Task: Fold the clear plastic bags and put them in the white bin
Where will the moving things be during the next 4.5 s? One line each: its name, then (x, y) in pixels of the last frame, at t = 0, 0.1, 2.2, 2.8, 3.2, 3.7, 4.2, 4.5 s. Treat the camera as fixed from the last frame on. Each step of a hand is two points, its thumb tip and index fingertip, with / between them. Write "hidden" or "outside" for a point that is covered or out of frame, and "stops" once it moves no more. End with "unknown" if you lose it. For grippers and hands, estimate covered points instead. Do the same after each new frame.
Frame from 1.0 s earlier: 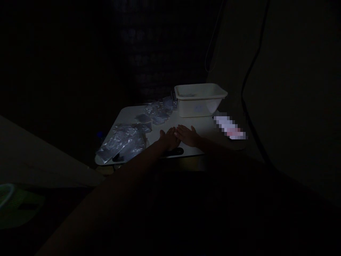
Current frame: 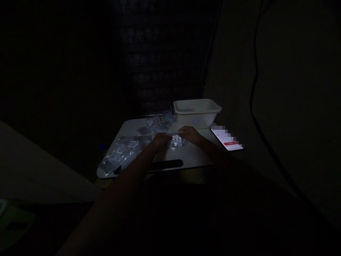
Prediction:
folded clear plastic bag: (177, 141) (177, 140) (187, 110) stops
right hand: (179, 135)/(178, 134) (179, 136)/(178, 133) (194, 109)/(193, 106) (188, 103)/(183, 103) (178, 133)/(175, 134) (177, 136)/(176, 137) stops

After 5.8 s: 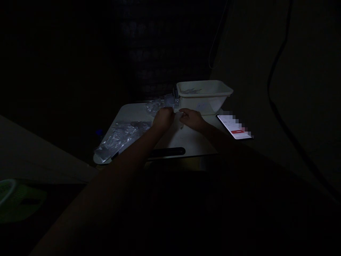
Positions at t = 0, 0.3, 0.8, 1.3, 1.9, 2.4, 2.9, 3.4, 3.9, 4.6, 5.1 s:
clear plastic bag: (178, 121) (179, 121) (178, 122) (178, 120) (179, 122) (178, 122) (179, 123) (182, 126) (181, 127) (178, 121) (182, 122)
left hand: (173, 114)/(173, 116) (176, 114)/(174, 116) (168, 113)/(167, 114) (167, 118)/(167, 119) (160, 115)/(161, 118) (159, 113)/(160, 114) (157, 113)/(157, 112) (178, 133)/(178, 112) (174, 116)/(176, 116) (163, 107)/(165, 111) (160, 107)/(159, 107)
right hand: (181, 118)/(179, 113) (182, 116)/(181, 115) (185, 116)/(185, 117) (189, 115)/(186, 116) (196, 117)/(193, 117) (197, 117)/(194, 117) (197, 116)/(194, 116) (186, 113)/(183, 112) (186, 116)/(183, 113) (191, 115)/(188, 115) (199, 112)/(197, 114)

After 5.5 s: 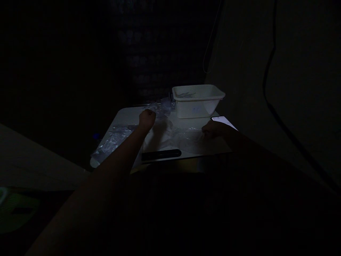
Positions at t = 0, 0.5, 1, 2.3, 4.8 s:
left hand: (154, 113)/(156, 116) (166, 128)/(164, 130) (173, 140)/(166, 140) (175, 139)/(171, 135) (176, 140)/(172, 130)
right hand: (203, 133)/(204, 134) (203, 134)/(208, 137) (199, 135)/(202, 134) (189, 131)/(192, 129) (188, 130)/(188, 131)

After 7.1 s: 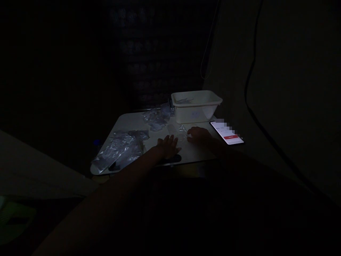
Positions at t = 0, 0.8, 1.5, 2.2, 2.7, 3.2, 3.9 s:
clear plastic bag: (181, 137) (182, 136) (185, 135) (187, 135) (184, 138) (184, 140) (182, 130)
left hand: (181, 149)/(177, 139) (185, 145)/(181, 134) (188, 143)/(184, 134) (186, 144)/(182, 131) (180, 169)/(181, 145) (178, 148)/(178, 152) (173, 123)/(175, 123)
right hand: (188, 137)/(188, 135) (187, 137)/(187, 138) (197, 133)/(192, 130) (197, 138)/(194, 132) (191, 133)/(190, 127) (191, 131)/(189, 129) (197, 128)/(194, 130)

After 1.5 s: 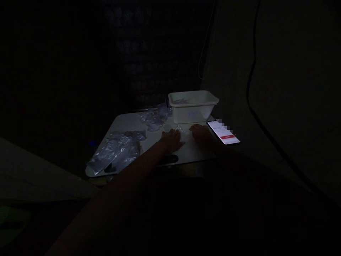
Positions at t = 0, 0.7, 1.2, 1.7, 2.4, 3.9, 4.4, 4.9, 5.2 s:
clear plastic bag: (182, 135) (184, 135) (181, 138) (181, 140) (179, 130) (178, 137) (178, 137) (179, 138) (176, 139)
left hand: (185, 143)/(181, 134) (183, 144)/(179, 130) (177, 169)/(178, 145) (174, 148)/(175, 153) (170, 123)/(172, 123) (167, 145)/(168, 146) (165, 136)/(166, 135) (173, 146)/(169, 136) (174, 146)/(169, 137)
right hand: (194, 133)/(189, 130) (194, 138)/(191, 132) (188, 133)/(187, 127) (188, 130)/(186, 129) (194, 127)/(191, 130) (190, 135)/(189, 128) (189, 136)/(187, 130) (190, 136)/(188, 130) (181, 132)/(177, 127)

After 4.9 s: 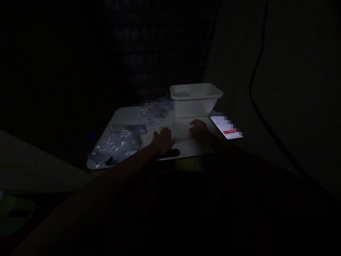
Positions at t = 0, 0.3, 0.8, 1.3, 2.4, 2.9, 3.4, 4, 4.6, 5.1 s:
clear plastic bag: (180, 132) (178, 133) (175, 135) (176, 135) (175, 133) (181, 131) (178, 130) (184, 135) (170, 129) (175, 132)
left hand: (174, 140)/(170, 131) (175, 140)/(170, 131) (174, 139)/(170, 131) (175, 140)/(170, 131) (172, 135)/(168, 127) (175, 135)/(175, 131) (187, 143)/(185, 145) (186, 134)/(186, 137) (160, 115)/(170, 117) (165, 125)/(165, 126)
right hand: (191, 130)/(190, 125) (182, 126)/(179, 121) (172, 137)/(171, 130) (181, 135)/(180, 129) (177, 132)/(176, 126) (191, 125)/(190, 121) (189, 125)/(186, 121) (196, 112)/(189, 114) (184, 120)/(176, 122) (186, 126)/(185, 125)

